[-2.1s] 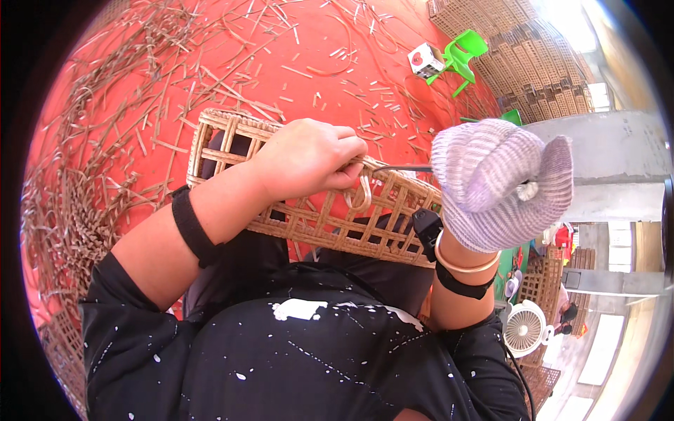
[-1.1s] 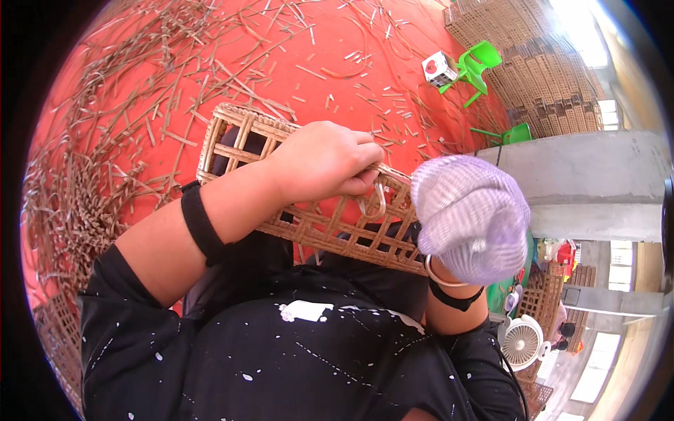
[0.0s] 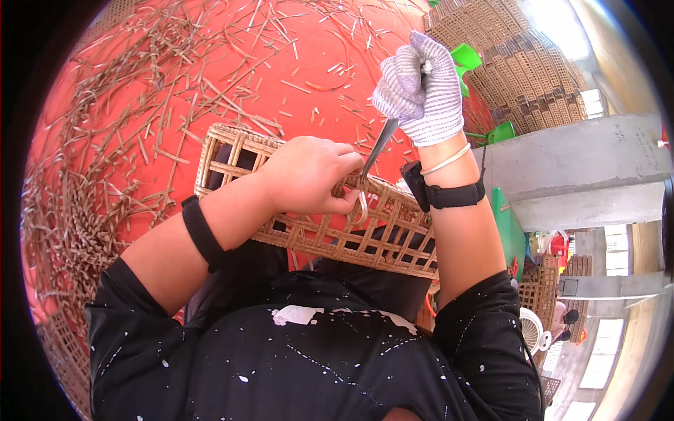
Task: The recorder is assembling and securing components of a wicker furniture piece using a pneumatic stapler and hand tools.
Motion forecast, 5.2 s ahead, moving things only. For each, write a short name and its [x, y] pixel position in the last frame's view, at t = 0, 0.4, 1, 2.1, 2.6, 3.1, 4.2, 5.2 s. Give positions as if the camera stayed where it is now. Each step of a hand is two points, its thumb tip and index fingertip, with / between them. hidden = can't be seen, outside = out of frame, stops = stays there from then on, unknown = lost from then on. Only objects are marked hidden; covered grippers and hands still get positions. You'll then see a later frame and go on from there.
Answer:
woven wicker furniture frame: [332, 216] [327, 217] [332, 217] [383, 228] [386, 228] [382, 233] [347, 226] [362, 231]
flat metal weaving tool: [383, 139] [366, 172] [371, 128] [499, 209] [472, 380] [466, 390] stops
left hand: [349, 191]/[354, 170] [349, 194]/[348, 174] [352, 205]/[338, 171] [345, 197]/[355, 169] [306, 174]/[326, 150] [342, 197]/[348, 165] [338, 180]/[348, 166] [337, 178]/[346, 166]
right hand: [423, 32]/[421, 85] [393, 67]/[376, 139] [382, 29]/[384, 68] [567, 150]/[549, 173] [462, 395]/[458, 393] [466, 396]/[467, 406] [354, 214]/[357, 201] [345, 211]/[351, 198]

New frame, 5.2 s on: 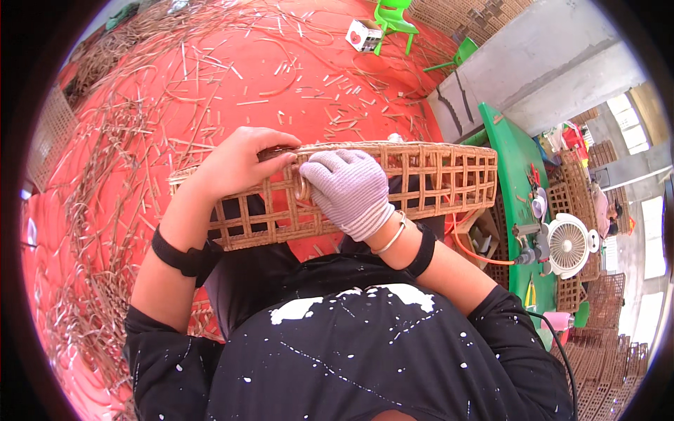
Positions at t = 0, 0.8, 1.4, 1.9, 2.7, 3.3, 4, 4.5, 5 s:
woven wicker furniture frame: [337, 195] [332, 193] [359, 183] [376, 185] [374, 186] [329, 193] [304, 202] [295, 199] [294, 199]
gray pneumatic stapler: [531, 245] [531, 245] [531, 245] [536, 244] [530, 248] [531, 209] [352, 188] stops
left hand: [290, 158]/[296, 144] [290, 161]/[297, 147] [294, 176]/[291, 152] [253, 163]/[260, 147] [274, 178]/[274, 158] [297, 171]/[289, 158] [297, 173]/[299, 156] [303, 169]/[303, 154] [304, 169]/[303, 155]
right hand: [312, 184]/[310, 170] [311, 180]/[309, 169] [324, 216]/[317, 186] [541, 244]/[533, 244] [532, 240]/[527, 242] [530, 213]/[527, 212] [360, 224]/[364, 203] [365, 224]/[372, 206] [367, 218]/[374, 203]

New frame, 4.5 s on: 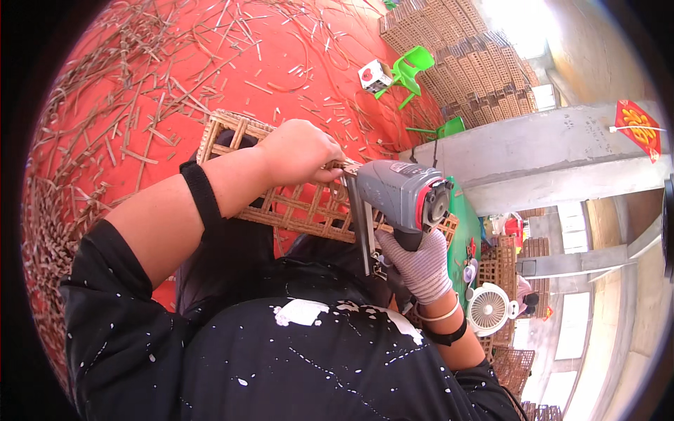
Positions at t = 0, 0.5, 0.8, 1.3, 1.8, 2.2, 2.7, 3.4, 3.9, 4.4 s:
woven wicker furniture frame: [311, 195] [309, 194] [313, 196] [320, 193] [349, 204] [367, 208] [348, 199] [365, 196] [382, 137] [363, 127]
gray pneumatic stapler: [394, 206] [391, 206] [390, 202] [390, 197] [478, 258] [449, 304] [445, 306] [458, 301] stops
left hand: [333, 173]/[336, 161] [333, 174]/[335, 162] [334, 172]/[337, 160] [331, 171]/[335, 159] [324, 167]/[332, 153] [290, 154]/[309, 137] [267, 156]/[282, 123] [242, 187]/[279, 160] [301, 118]/[337, 95] [338, 139]/[346, 137]
right hand: [379, 237]/[386, 226] [379, 234]/[386, 224] [377, 229]/[384, 222] [378, 222]/[384, 223] [475, 262]/[474, 259] [454, 300]/[450, 301] [455, 309]/[451, 307] [388, 254]/[396, 243] [400, 176]/[390, 182] [380, 154]/[379, 153]

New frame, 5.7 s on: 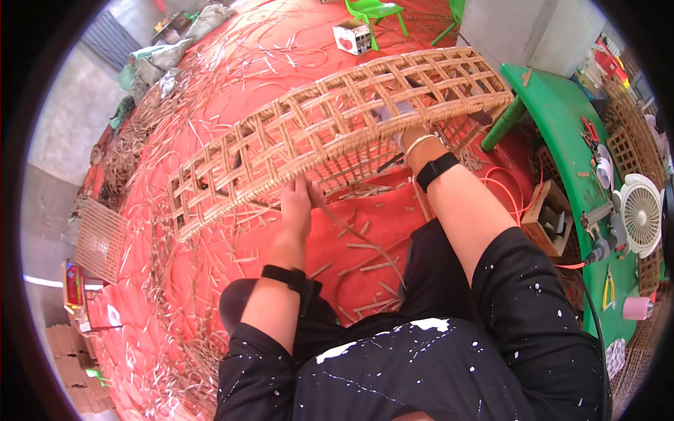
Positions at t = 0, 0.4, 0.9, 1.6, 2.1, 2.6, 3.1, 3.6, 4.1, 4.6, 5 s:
woven wicker furniture frame: [332, 132] [325, 125] [315, 126] [318, 136] [331, 155] [345, 164] [345, 168] [347, 168] [319, 141] [297, 205] [298, 237]
left hand: [289, 169]/[295, 175] [282, 146]/[296, 160] [286, 137]/[301, 147] [294, 155]/[305, 164] [305, 174]/[316, 180] [329, 202]/[339, 208] [327, 204]/[338, 210] [326, 203]/[337, 208] [283, 177]/[289, 187] [218, 202]/[231, 226] [193, 229]/[214, 243]
right hand: [369, 115]/[378, 122] [357, 88]/[358, 100] [353, 91]/[343, 101] [352, 137]/[343, 146] [352, 149]/[346, 158] [379, 185]/[374, 195] [386, 188]/[381, 194] [386, 179]/[380, 183] [358, 146]/[349, 152] [367, 130]/[354, 148] [420, 159]/[392, 172]

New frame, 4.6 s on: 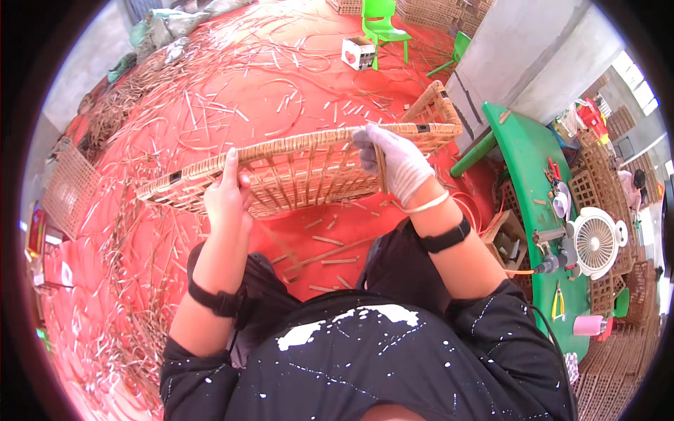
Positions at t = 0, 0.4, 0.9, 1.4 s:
woven wicker furniture frame: [305, 168] [313, 184] [315, 202] [323, 203]
left hand: [236, 150]/[241, 174] [223, 156]/[235, 175] [216, 189]/[234, 199] [216, 201]/[232, 207]
right hand: [375, 125]/[361, 137] [415, 148]/[392, 154] [418, 173]/[396, 178] [367, 194]/[347, 204]

